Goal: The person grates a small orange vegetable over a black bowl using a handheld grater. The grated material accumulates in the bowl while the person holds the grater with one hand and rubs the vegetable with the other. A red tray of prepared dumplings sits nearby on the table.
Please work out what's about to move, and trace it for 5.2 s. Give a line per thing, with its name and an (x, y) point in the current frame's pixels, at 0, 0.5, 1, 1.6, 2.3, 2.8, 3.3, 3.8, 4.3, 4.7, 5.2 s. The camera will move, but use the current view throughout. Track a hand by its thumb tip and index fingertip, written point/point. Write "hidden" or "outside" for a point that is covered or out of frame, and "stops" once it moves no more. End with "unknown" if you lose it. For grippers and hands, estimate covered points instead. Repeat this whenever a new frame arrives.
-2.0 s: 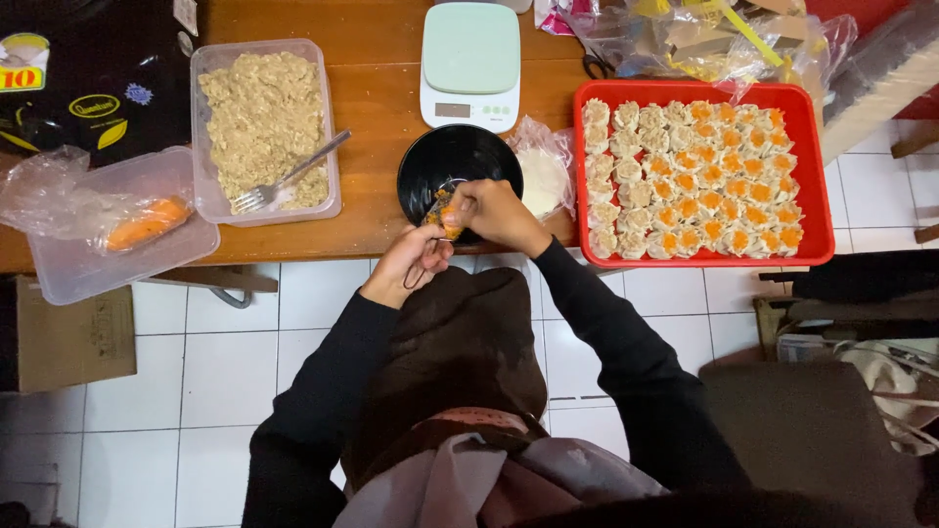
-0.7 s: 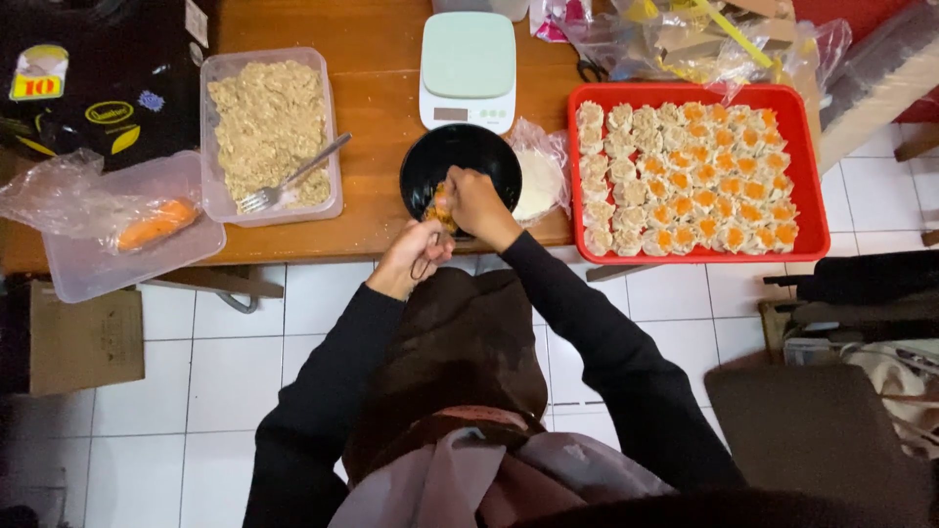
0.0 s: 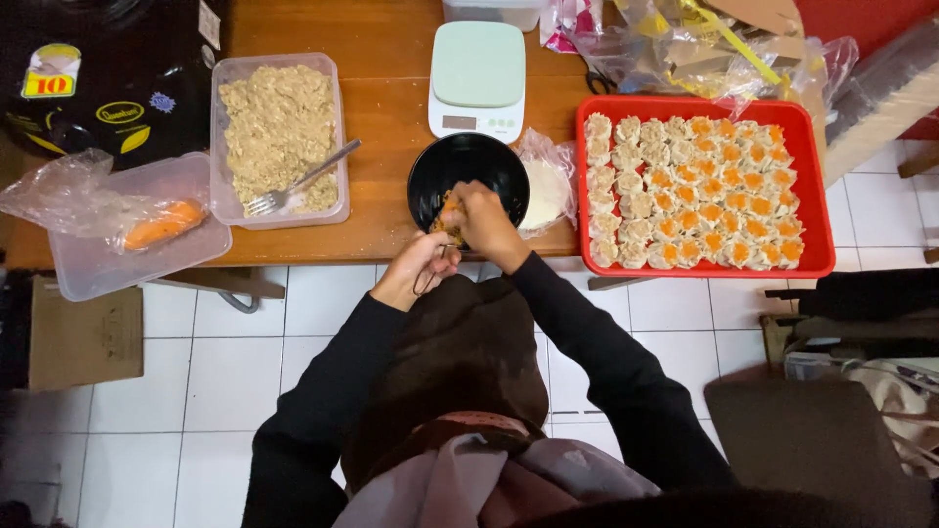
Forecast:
small metal hand grater: (446, 223) (448, 221) (447, 221) (453, 223) (466, 219) (466, 194) (469, 191) (465, 201) (461, 200) (462, 202) (457, 195)
small carrot piece: (449, 201) (452, 198) (450, 210) (455, 196) (482, 181) (483, 185) (482, 187) (478, 191) (472, 197) (466, 199) (458, 201)
left hand: (454, 239)/(448, 239) (455, 234)/(451, 236) (453, 233)/(454, 239) (460, 232)/(453, 231) (458, 229)/(468, 240) (468, 222)/(472, 220) (471, 221)/(465, 206) (469, 228)/(459, 211) (463, 229)/(454, 210) stops
right hand: (447, 217)/(453, 209) (447, 208)/(458, 201) (442, 220)/(455, 214) (447, 205)/(465, 199) (483, 164)/(477, 157) (470, 177)/(475, 169) (477, 200)/(485, 172) (474, 203)/(481, 189) (470, 210)/(470, 187) (462, 209)/(462, 190) (455, 209)/(460, 200)

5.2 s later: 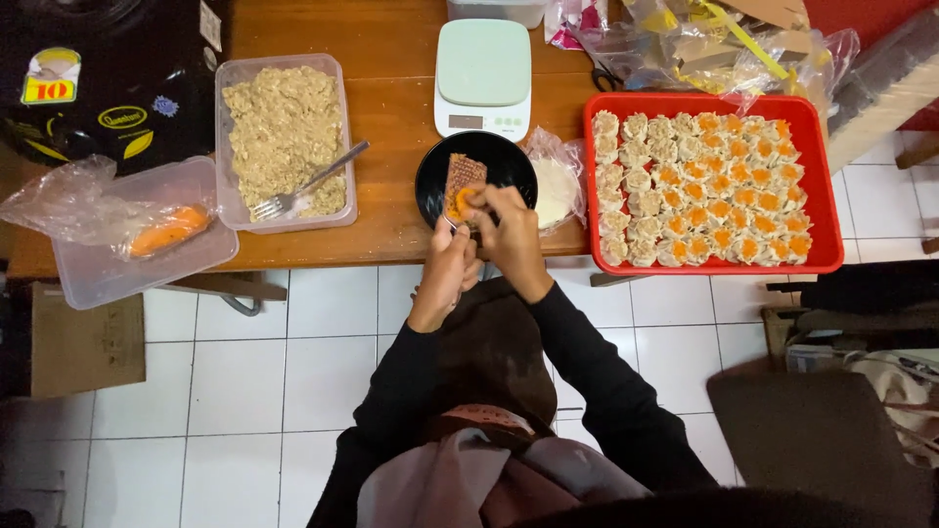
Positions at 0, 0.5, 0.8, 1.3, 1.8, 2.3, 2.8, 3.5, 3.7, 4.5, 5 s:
small metal hand grater: (464, 194) (466, 195) (468, 200) (464, 198) (469, 199) (472, 206) (463, 198) (472, 212) (461, 201) (460, 194) (473, 197)
small carrot piece: (467, 199) (469, 182) (471, 183) (459, 203) (465, 199) (470, 180) (467, 203) (472, 184) (462, 207) (486, 177) (493, 170)
left hand: (465, 228)/(458, 204) (468, 228)/(462, 205) (472, 229)/(465, 206) (467, 229)/(458, 209) (470, 230)/(469, 209) (476, 234)/(468, 216) (466, 229)/(458, 208) (479, 241)/(478, 222) (465, 230)/(459, 213) (462, 226)/(453, 210) (472, 228)/(462, 211)
right hand: (463, 207)/(468, 198) (464, 191)/(472, 190) (467, 192)/(475, 191) (468, 213)/(468, 214) (473, 206)/(472, 211) (476, 188)/(480, 190) (469, 210)/(471, 215) (478, 192)/(479, 195) (471, 216)/(469, 218) (495, 170)/(492, 168) (498, 174)/(497, 167)

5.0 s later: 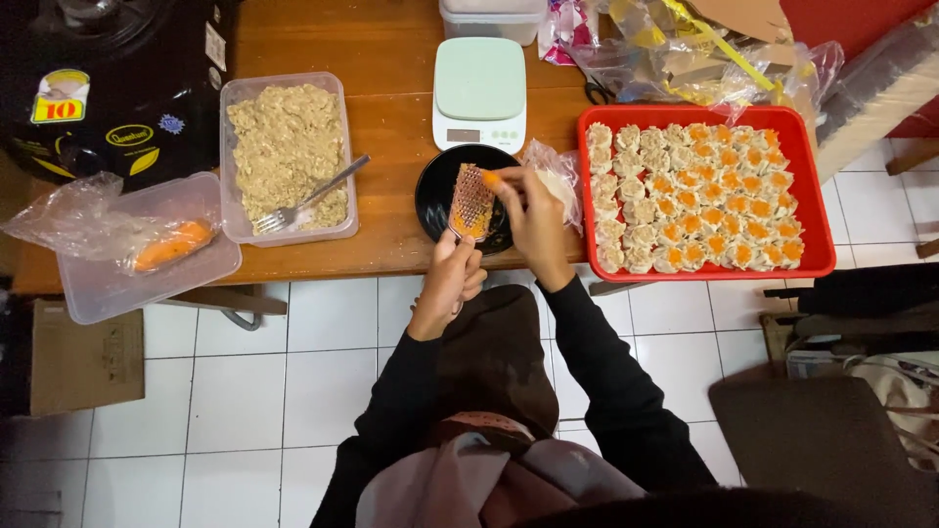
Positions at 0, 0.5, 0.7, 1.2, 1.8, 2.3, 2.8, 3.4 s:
small carrot piece: (490, 179) (470, 215) (465, 217) (459, 211) (452, 217) (459, 199) (475, 196) (487, 194)
left hand: (471, 235)/(461, 220) (471, 238)/(464, 218) (471, 241)/(465, 217) (467, 243)/(458, 218) (460, 238)/(450, 216) (465, 239)/(455, 219) (472, 237)/(462, 217) (472, 233)/(481, 214)
right hand: (495, 183)/(494, 176) (468, 220)/(470, 209) (468, 219)/(470, 217) (461, 208)/(464, 208) (459, 214)/(460, 209) (461, 204)/(467, 203) (467, 206)/(474, 180) (481, 196)/(483, 187)

